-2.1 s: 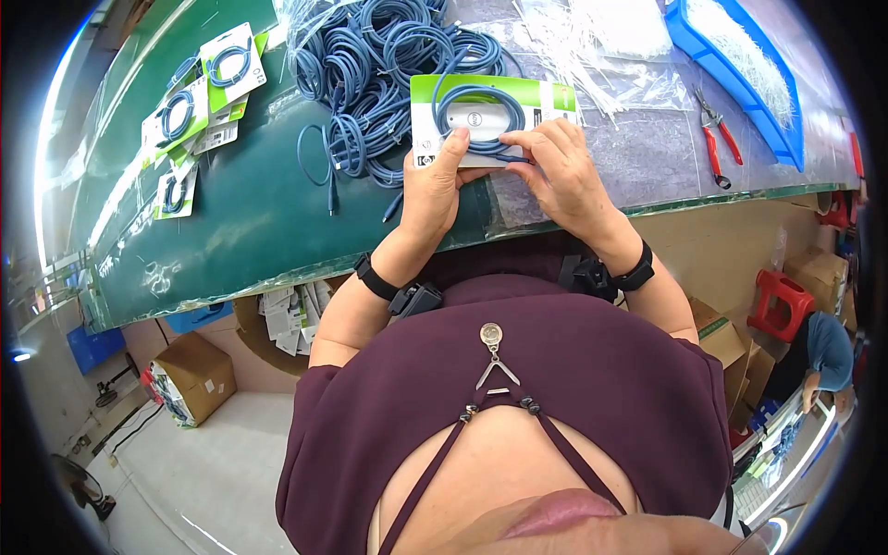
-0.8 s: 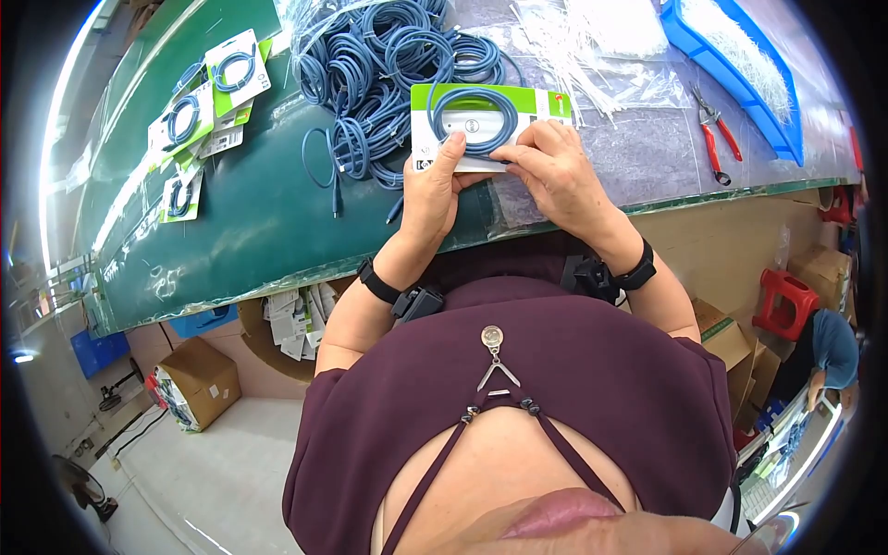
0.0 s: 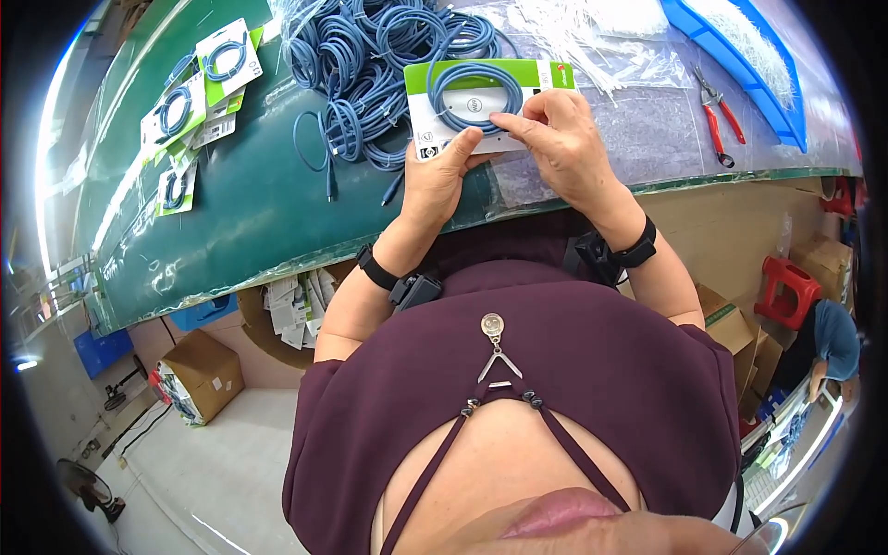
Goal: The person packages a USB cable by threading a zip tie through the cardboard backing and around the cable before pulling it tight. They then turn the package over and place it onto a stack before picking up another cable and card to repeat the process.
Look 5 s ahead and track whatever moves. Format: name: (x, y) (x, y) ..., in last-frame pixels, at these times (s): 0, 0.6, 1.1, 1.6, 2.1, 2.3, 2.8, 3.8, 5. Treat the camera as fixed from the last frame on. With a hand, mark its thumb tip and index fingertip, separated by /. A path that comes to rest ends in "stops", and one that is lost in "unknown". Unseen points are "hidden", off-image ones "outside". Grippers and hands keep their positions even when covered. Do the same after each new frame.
green and white cardboard backing card: (491, 108) (485, 112) (482, 108) (500, 67) outside outside outside (542, 20) (564, 41)
coiled blue USB cable: (475, 97) (467, 101) (460, 98) (463, 57) outside outside outside (505, 9) (570, 48)
white zip tie: hidden hidden hidden (570, 21) (552, 29) (538, 37) (527, 41) (522, 79) hidden
left hand: (471, 125)/(472, 104) (461, 122)/(459, 107) (453, 118)/(450, 103) (451, 78)/(452, 62) (447, 2)/outside outside (466, 5)/outside (504, 28)/(499, 19) (541, 81)/(536, 53)
right hand: (526, 133)/(502, 117) (517, 134)/(501, 117) (548, 27)/(551, 22) (569, 28)/(569, 19) (562, 36)/(573, 32) (552, 45)/(567, 43) (540, 46)/(549, 41) (561, 64)/(556, 51) (570, 89)/(575, 78)

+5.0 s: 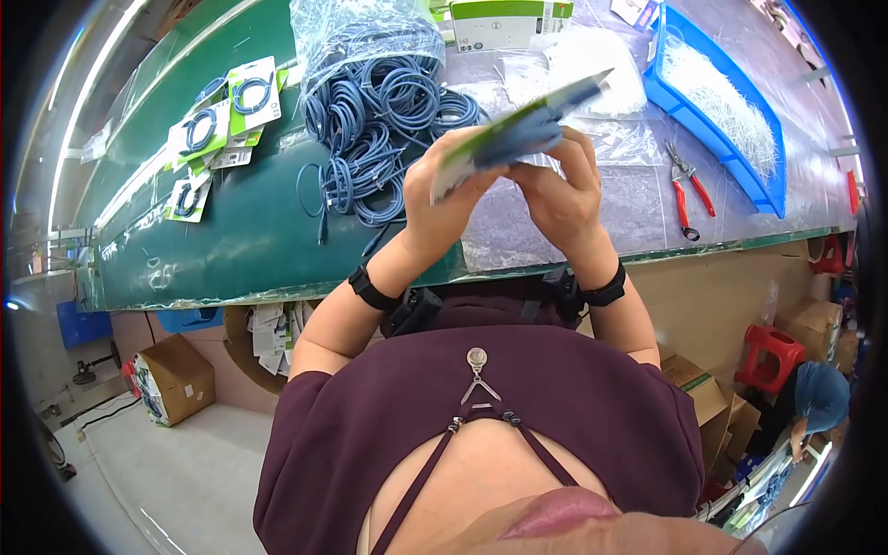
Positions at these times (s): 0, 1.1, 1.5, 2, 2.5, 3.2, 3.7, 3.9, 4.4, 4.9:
green and white cardboard backing card: (516, 132) (559, 167) (558, 170) (552, 162) (513, 96) (485, 97) (480, 102) (481, 101) (489, 140) (505, 119)
coiled blue USB cable: (520, 139) (597, 266) (599, 279) (586, 207) (509, 99) (487, 104) (485, 108) (486, 108) (511, 134) (496, 129)
white zip tie: hidden hidden hidden hidden (517, 126) (511, 124) (505, 128) (502, 128) (503, 149) (504, 166)
left hand: (492, 167)/(491, 143) (506, 195)/(534, 180) (510, 193)/(535, 165) (507, 186)/(536, 156) (496, 129)/(495, 112) (473, 124)/(477, 112) (466, 131)/(466, 114) (467, 132)/(465, 112) (480, 147)/(480, 132) (462, 149)/(469, 129)
right hand: (518, 174)/(519, 165) (513, 213)/(517, 156) (521, 216)/(520, 148) (525, 207)/(522, 173) (526, 129)/(534, 117) (521, 134)/(523, 122) (521, 139)/(517, 127) (519, 139)/(516, 128) (514, 141)/(514, 129) (542, 134)/(541, 107)

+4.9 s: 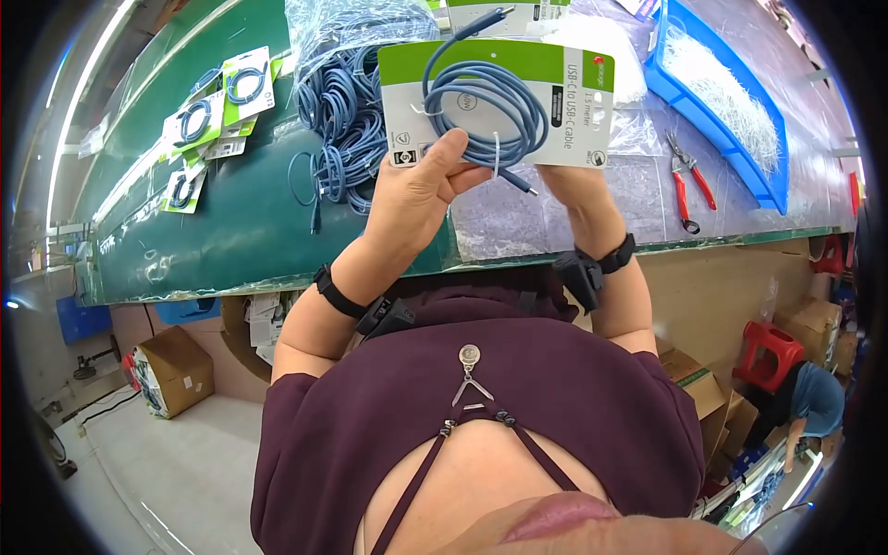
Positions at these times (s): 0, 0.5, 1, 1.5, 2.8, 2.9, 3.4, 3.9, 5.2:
green and white cardboard backing card: (497, 104) (502, 106) (497, 110) (507, 125) (488, 106) (458, 87) (490, 136) (488, 137) (499, 160)
coiled blue USB cable: (487, 114) (483, 107) (481, 113) (485, 123) (471, 106) (443, 89) (485, 146) (495, 145) (504, 160)
white zip tie: (497, 153) (497, 145) (493, 148) (490, 163) (486, 138) (464, 115) (521, 156) (523, 133) hidden
left hand: (451, 134)/(459, 114) (459, 133)/(470, 110) (456, 139)/(456, 110) (456, 147)/(459, 116) (443, 133)/(462, 117) (431, 122)/(447, 106) (426, 134)/(447, 124) (465, 143)/(477, 153) (458, 182)/(454, 190)
right hand: (537, 120)/(535, 93) (510, 142)/(515, 110) (504, 150)/(511, 117) (501, 166)/(514, 125) (499, 137)/(497, 125) (496, 135)/(490, 131) (553, 111)/(533, 126) (537, 129)/(545, 109) (485, 184)/(485, 165)

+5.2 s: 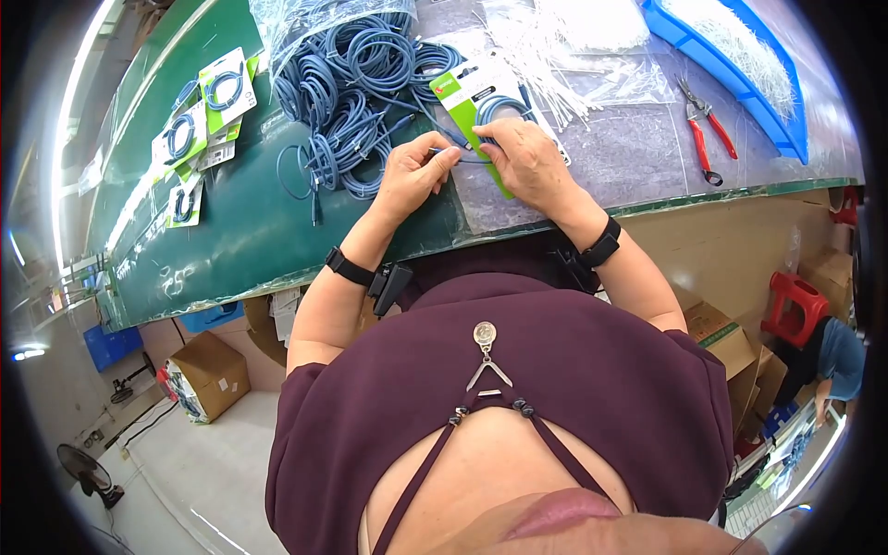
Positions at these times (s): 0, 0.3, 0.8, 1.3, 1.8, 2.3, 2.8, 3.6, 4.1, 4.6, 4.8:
green and white cardboard backing card: (497, 122) (498, 126) (513, 97) (509, 116) (502, 121) (490, 134) (493, 134) (489, 131) (509, 91) (490, 106) (491, 110)
coiled blue USB cable: (502, 122) (504, 124) (529, 105) (525, 115) (524, 116) (513, 128) (517, 133) (514, 132) (539, 99) (510, 107) (514, 106)
white zip tie: hidden hidden hidden hidden (517, 88) hidden hidden (506, 100) (503, 86) (500, 69) (502, 71)
left hand: (456, 151)/(453, 160) (456, 139)/(454, 144) (494, 120)/(502, 108) (501, 134)/(492, 105) (498, 141)/(489, 110) (454, 136)/(442, 142) (488, 152)/(483, 125) (490, 169)/(476, 116) (437, 149)/(407, 98) (464, 117)/(486, 99) (465, 119)/(490, 102)
right hand: (485, 151)/(482, 130) (496, 153)/(486, 128) (538, 142)/(531, 110) (538, 146)/(531, 112) (533, 151)/(545, 83) (525, 141)/(528, 98) (534, 114)/(535, 102) (528, 106)/(520, 92) (554, 79)/(545, 64) (547, 153)/(530, 116) (532, 152)/(516, 121)

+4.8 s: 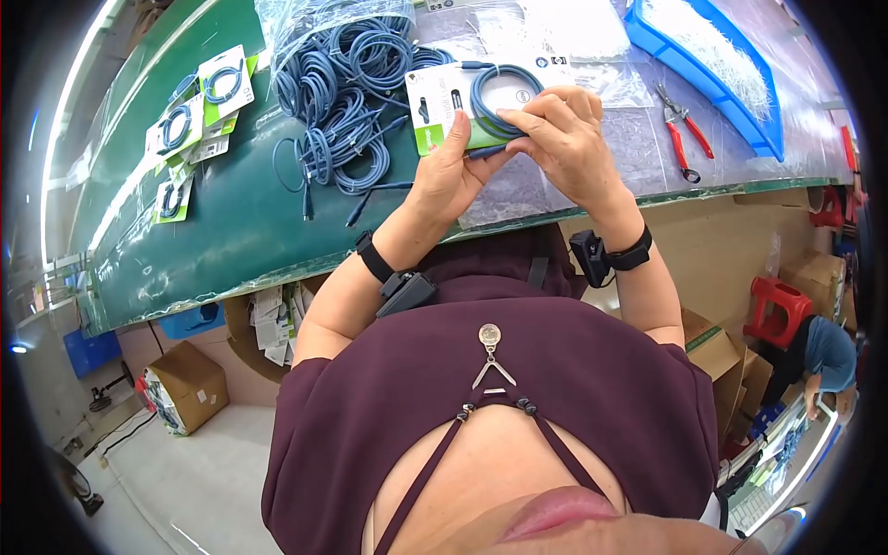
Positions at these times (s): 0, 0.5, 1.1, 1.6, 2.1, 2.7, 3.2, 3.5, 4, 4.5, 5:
green and white cardboard backing card: (486, 104) (475, 97) (454, 115) (375, 100) (402, 97) (408, 89) (472, 11) outside outside outside (474, 2)
coiled blue USB cable: (506, 101) (506, 90) (477, 113) (375, 96) (408, 94) (414, 88) (453, 16) (426, 9) (430, 9) (434, 9) (452, 15)
white zip tie: (497, 69) (491, 59) (469, 85) (352, 77) (385, 70) (392, 63) hidden hidden hidden hidden hidden
white zip tie: hidden hidden hidden hidden hidden (510, 64) (522, 53) (484, 50) (459, 53) (467, 54) (473, 55)
left hand: (460, 112)/(483, 99) (477, 128)/(480, 99) (445, 140)/(441, 113) (347, 133)/(344, 118) (371, 128)/(367, 111) (380, 119)/(378, 101) (414, 46)/(439, 42) (419, 42)/(440, 43) (413, 46)/(422, 42) (407, 42)/(435, 42) (415, 43)/(439, 46)
right hand: (523, 144)/(510, 112) (520, 123)/(511, 108) (485, 152)/(478, 134) (564, 72)/(566, 70) (526, 59)/(532, 57) (518, 65)/(522, 62) (541, 61)/(541, 51) (519, 61)/(521, 53) (498, 61)/(502, 52) (484, 57)/(486, 48) (496, 58)/(499, 50)

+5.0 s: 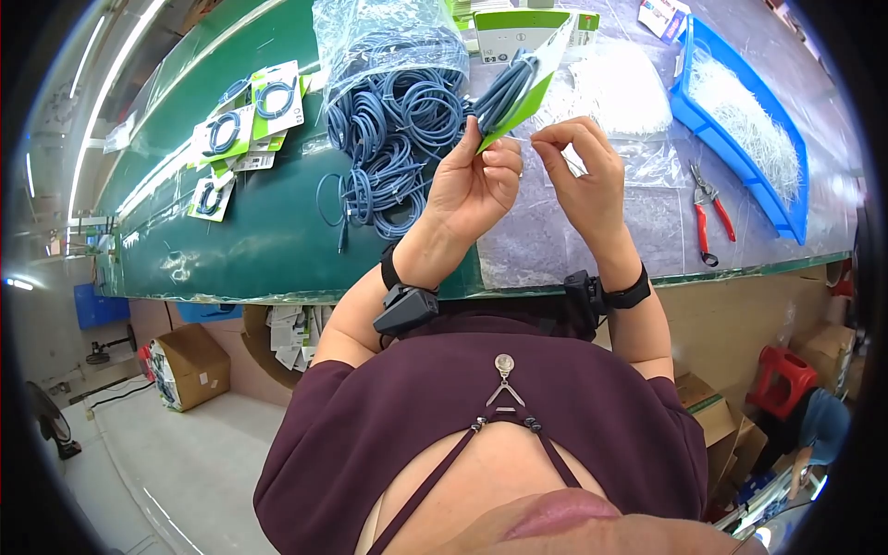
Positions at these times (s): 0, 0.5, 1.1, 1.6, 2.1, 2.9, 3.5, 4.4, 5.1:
green and white cardboard backing card: (527, 83) (524, 90) (515, 102) (495, 120) (486, 133) (480, 132) (469, 117) (511, 165) (532, 187)
coiled blue USB cable: (505, 94) (505, 97) (515, 99) (524, 120) (504, 129) (507, 132) (498, 115) (555, 164) hidden
white zip tie: hidden hidden (497, 71) (509, 86) (500, 92) (488, 100) (477, 84) (508, 87) (540, 86)
white zip tie: (519, 139) (518, 142) (527, 155) (512, 175) (503, 176) (495, 181) (500, 163) (477, 126) hidden
left hand: (467, 117)/(488, 126) (461, 122)/(491, 132) (471, 129)/(505, 128) (485, 154)/(485, 125) (480, 162)/(475, 128) (476, 164)/(478, 138) (470, 157)/(466, 127) (483, 183)/(475, 154) (486, 197)/(472, 156)
right hand: (541, 144)/(544, 138) (535, 144)/(538, 139) (537, 150)/(543, 130) (542, 172)/(537, 141) (524, 167)/(496, 108) (526, 185)/(507, 171) (514, 180)/(502, 178) (515, 184)/(523, 166) (478, 195)/(473, 170)

